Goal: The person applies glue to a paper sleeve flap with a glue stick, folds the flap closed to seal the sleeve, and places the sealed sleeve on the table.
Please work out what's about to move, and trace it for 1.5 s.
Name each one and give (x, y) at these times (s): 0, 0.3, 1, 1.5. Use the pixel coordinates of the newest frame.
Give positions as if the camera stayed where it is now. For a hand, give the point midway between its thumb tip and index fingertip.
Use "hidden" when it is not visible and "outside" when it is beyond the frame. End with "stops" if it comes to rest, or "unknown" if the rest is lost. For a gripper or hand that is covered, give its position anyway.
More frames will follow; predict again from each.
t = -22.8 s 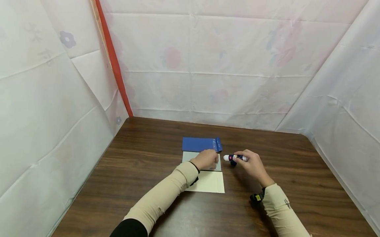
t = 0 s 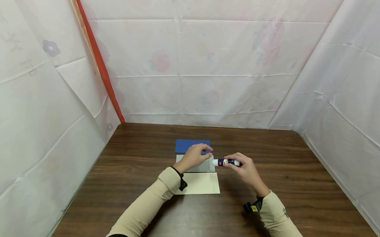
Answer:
purple and white glue stick: (226, 162) (226, 165) (224, 167) (220, 169)
left hand: (207, 154) (208, 156) (210, 166) (210, 172)
right hand: (220, 162) (220, 164) (218, 167) (215, 170)

